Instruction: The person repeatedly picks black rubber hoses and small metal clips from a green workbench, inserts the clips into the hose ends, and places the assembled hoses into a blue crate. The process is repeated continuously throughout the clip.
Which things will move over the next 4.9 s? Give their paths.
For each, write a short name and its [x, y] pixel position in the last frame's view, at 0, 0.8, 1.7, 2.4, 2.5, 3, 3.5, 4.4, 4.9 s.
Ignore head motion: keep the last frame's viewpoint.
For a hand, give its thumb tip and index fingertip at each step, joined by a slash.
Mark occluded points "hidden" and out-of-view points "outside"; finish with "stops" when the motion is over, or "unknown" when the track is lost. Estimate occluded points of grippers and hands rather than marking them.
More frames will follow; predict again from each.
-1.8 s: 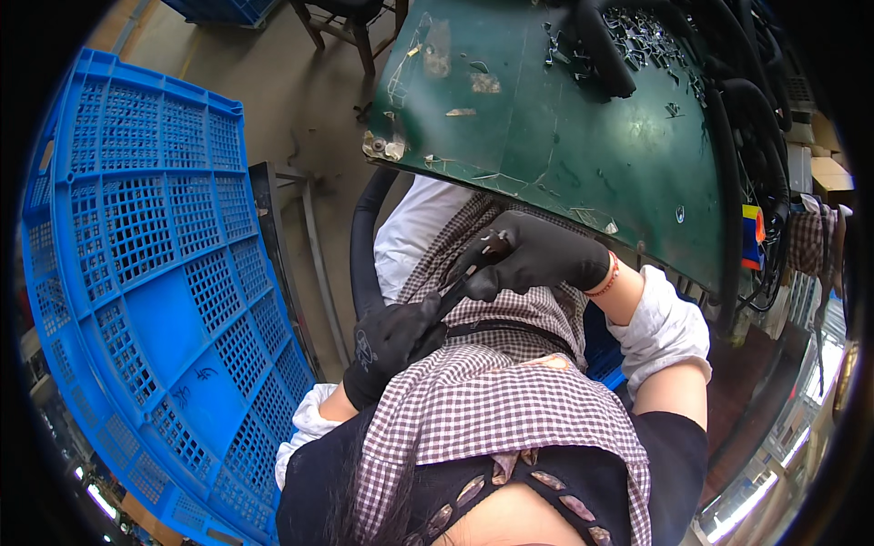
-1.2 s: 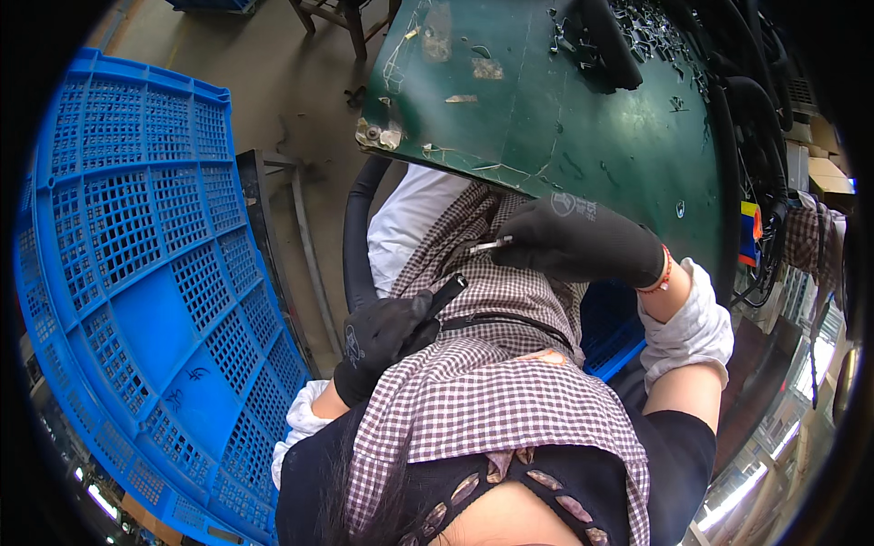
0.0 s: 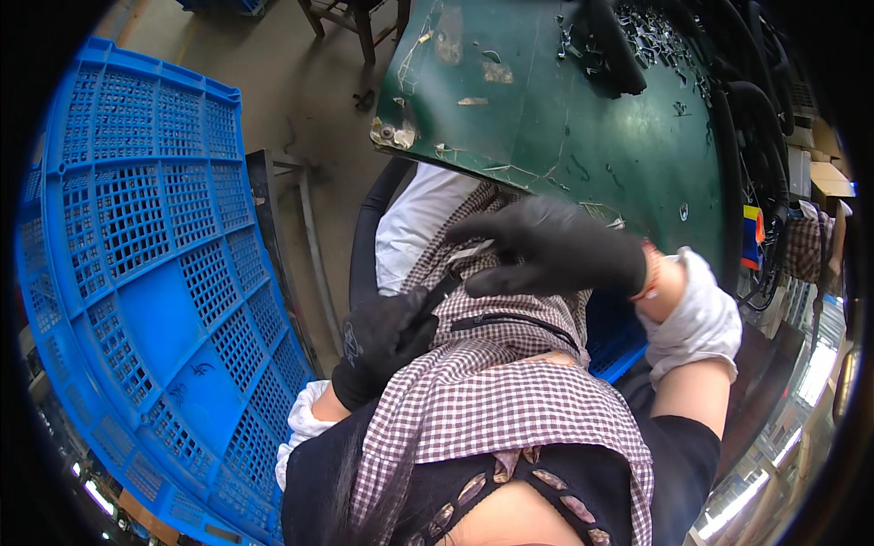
black foam-covered curved hose: [363, 266] [359, 247] [374, 345] [390, 188] [382, 191] [373, 210] [362, 231] [363, 257] [363, 265]
flat metal insertion tool: [481, 247] [460, 323] [521, 223] [582, 49] [585, 47] [584, 116] [471, 258] [482, 241] [471, 247]
small metal spring clip: hidden hidden hidden hidden hidden [563, 72] [431, 264] [454, 268] [457, 287]
left hand: [432, 324]/[424, 291] [422, 321]/[377, 269] [177, 292]/[137, 282] [405, 268]/[378, 207] [404, 263]/[383, 205] [409, 270]/[410, 237] [427, 284]/[420, 253] [444, 309]/[418, 260] [448, 323]/[443, 287]
right hand: [477, 285]/[473, 240] [424, 351]/[412, 329] [499, 244]/[493, 221] [572, 51]/[575, 48] [579, 52]/[580, 47] [578, 114]/[572, 78] [435, 296]/[440, 238] [464, 280]/[462, 259] [477, 307]/[471, 292]

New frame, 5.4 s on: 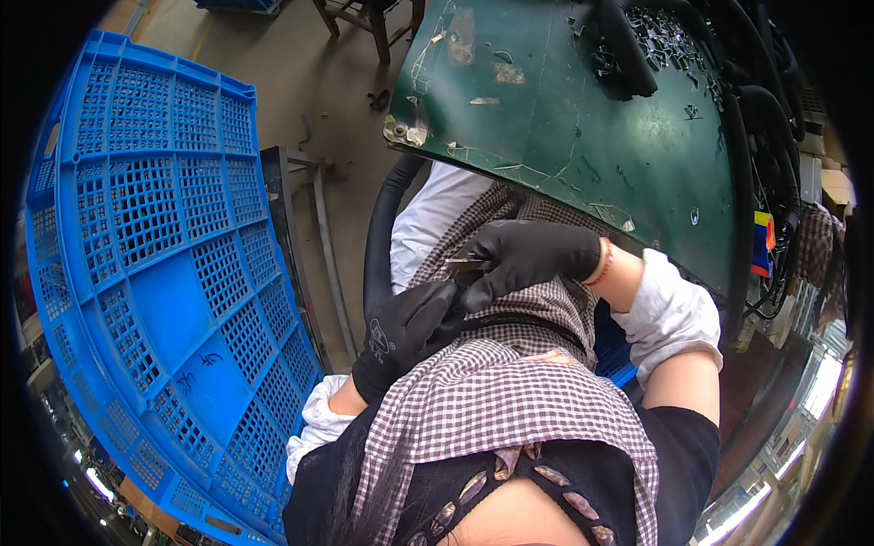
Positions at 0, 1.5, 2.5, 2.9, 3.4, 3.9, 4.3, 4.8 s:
black foam-covered curved hose: [377, 259] [223, 124] [565, 452] hidden hidden hidden hidden hidden
black foam-covered curved hose: [608, 12] [608, 12] [608, 12] [608, 12] [608, 12] outside outside [397, 250]
flat metal insertion tool: [472, 263] [585, 202] hidden hidden hidden [695, 143] hidden hidden
left hand: [457, 324]/[451, 287] [208, 316]/[172, 294] [658, 300]/[676, 271] [603, 236]/[614, 210] [599, 36]/[622, 27] [602, 52]/[640, 57] [685, 50]/[735, 21] unknown
right hand: [472, 302]/[468, 289] [509, 249]/[496, 236] [603, 462]/[598, 467] [614, 463]/[612, 466] [728, 309]/[734, 305] [688, 120]/[684, 117] [698, 122]/[695, 110] [708, 41]/[700, 26]

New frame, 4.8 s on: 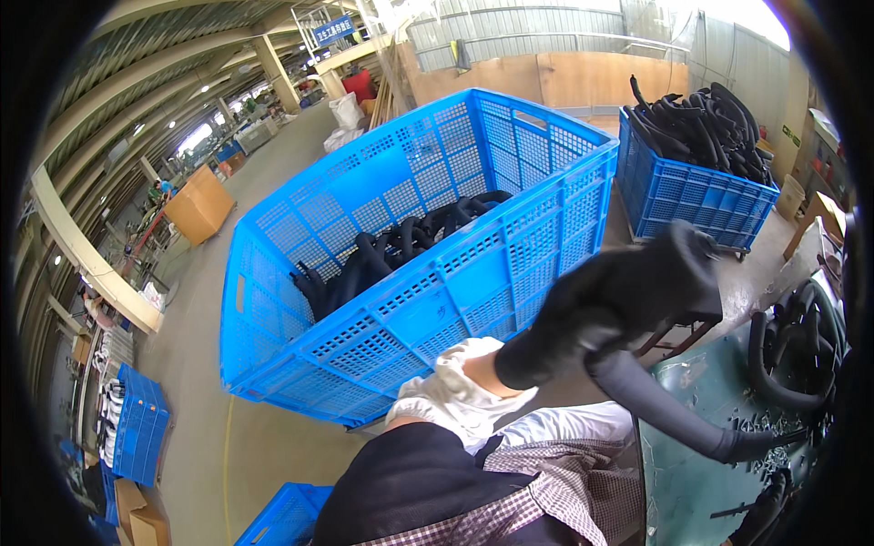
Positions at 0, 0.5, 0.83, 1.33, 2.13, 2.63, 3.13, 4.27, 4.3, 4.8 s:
black foam-covered curved hose: [632, 389] [528, 438] [521, 446] [536, 441] [474, 401] [527, 400] hidden [567, 398] [566, 398] [553, 403]
flat metal insertion tool: hidden hidden hidden hidden [643, 432] hidden hidden [629, 444] [631, 443] [625, 437]
small metal spring clip: hidden hidden hidden hidden hidden [596, 417] [581, 409] [607, 432] [609, 432] [591, 436]
left hand: [617, 326]/[641, 259] [544, 336]/[564, 343] [549, 384]/[555, 374] [538, 350]/[547, 353] [474, 282]/[491, 251] [548, 367]/[570, 344] [571, 408]/[584, 387] [569, 442]/[583, 427] [569, 443]/[584, 427] [560, 461]/[577, 437]
right hand: [795, 459]/[800, 447] [706, 490]/[709, 484] [680, 527]/[676, 523] [678, 515]/[664, 515] [650, 451]/[649, 438] [612, 423]/[622, 387] [592, 412]/[601, 380] [599, 435]/[598, 440] [605, 433]/[602, 438] [596, 439]/[592, 447]

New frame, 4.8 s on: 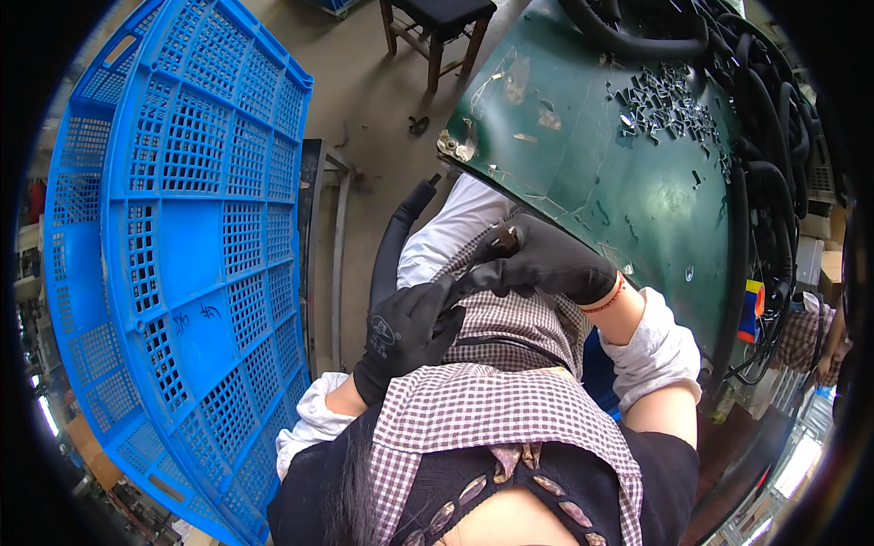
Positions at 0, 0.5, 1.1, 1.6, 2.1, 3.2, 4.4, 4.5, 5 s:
black foam-covered curved hose: [384, 273] [386, 271] [382, 276] [351, 278] [374, 373] hidden [371, 263] [372, 260] [386, 266]
flat metal insertion tool: [504, 239] [488, 256] [562, 255] [562, 195] [544, 242] [666, 177] [477, 280] [478, 281] [493, 262]
left hand: [459, 315]/[448, 280] [451, 321]/[444, 287] [457, 328]/[456, 291] [334, 310]/[313, 267] [173, 260]/[168, 229] [424, 274]/[440, 236] [451, 303]/[457, 274] [447, 305]/[448, 277] [456, 313]/[439, 268]
right hand: [469, 280]/[476, 281] [469, 287]/[474, 284] [521, 298]/[503, 288] [545, 230]/[543, 199] [521, 262]/[524, 247] [658, 106]/[653, 113] [452, 302]/[464, 285] [447, 302]/[465, 287] [467, 286]/[470, 278]

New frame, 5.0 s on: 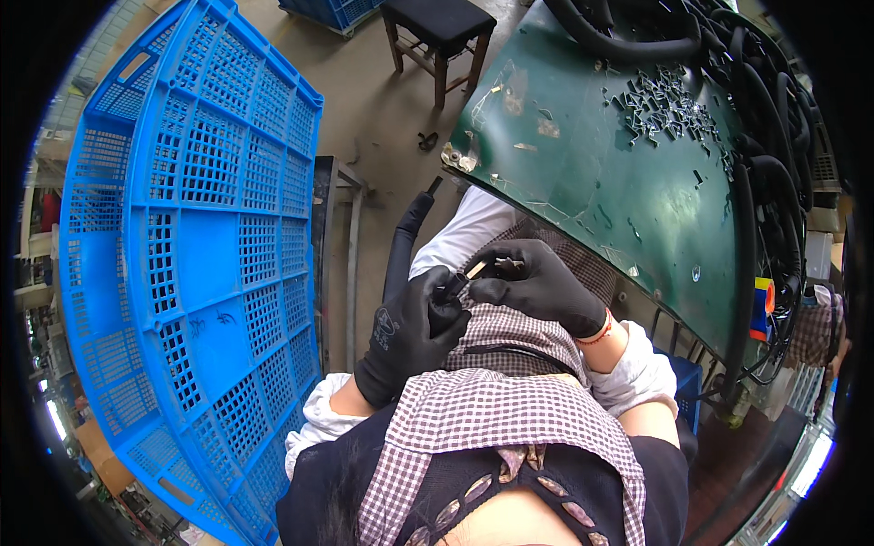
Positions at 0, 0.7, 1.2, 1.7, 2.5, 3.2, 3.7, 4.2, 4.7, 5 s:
black foam-covered curved hose: [396, 273] [394, 287] [397, 282] [397, 284] [400, 261] [663, 264] [599, 540] [476, 498] hidden hidden
flat metal insertion tool: [497, 266] [495, 266] [482, 272] [563, 272] [619, 225] [652, 301] hidden hidden hidden hidden
left hand: [464, 318]/[446, 274] [462, 329]/[460, 292] [464, 327]/[461, 297] [471, 330]/[465, 293] [428, 304]/[420, 275] [530, 292]/[545, 110] [698, 333]/[696, 317] [643, 345]/[646, 324] [605, 279]/[611, 262] [631, 127]/[635, 107]
right hand: [473, 290]/[476, 283] [479, 311]/[472, 302] [472, 312]/[469, 306] [522, 303]/[514, 294] [561, 247]/[561, 237] [588, 291]/[607, 266] [593, 536]/[587, 540] [489, 509]/[488, 514] [613, 536]/[609, 536] [705, 337]/[710, 330]

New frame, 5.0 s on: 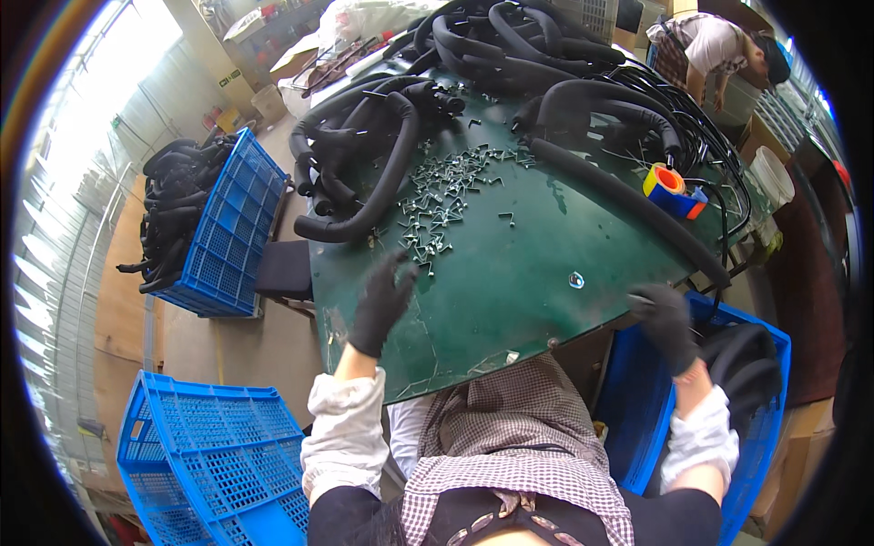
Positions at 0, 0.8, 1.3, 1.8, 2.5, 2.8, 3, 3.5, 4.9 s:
black foam-covered curved hose: [393, 171] [370, 156] [188, 407] [371, 480] [378, 514] [374, 513] [372, 500] [358, 493] [373, 490]
flat metal insertion tool: hidden [549, 240] [466, 291] [312, 352] [402, 481] [401, 471] [405, 444] [409, 456] [412, 453]
small metal spring clip: hidden hidden [414, 287] [291, 373] [340, 420] [360, 436] [373, 446] [390, 482] [406, 473]
left hand: [412, 272]/[403, 253] [370, 214]/[346, 185] [265, 471]/[264, 456] [379, 514]/[357, 501] [396, 487]/[356, 468] [376, 477]/[335, 454] [428, 504]/[392, 482] [408, 495]/[382, 482] [441, 495]/[404, 477]
right hand: [634, 305]/[634, 294] [520, 239]/[520, 234] [430, 278]/[421, 279] [279, 332]/[285, 359] [405, 487]/[394, 477] [393, 485]/[394, 474] [394, 458]/[378, 453] [398, 480]/[390, 478] [410, 485]/[413, 465]

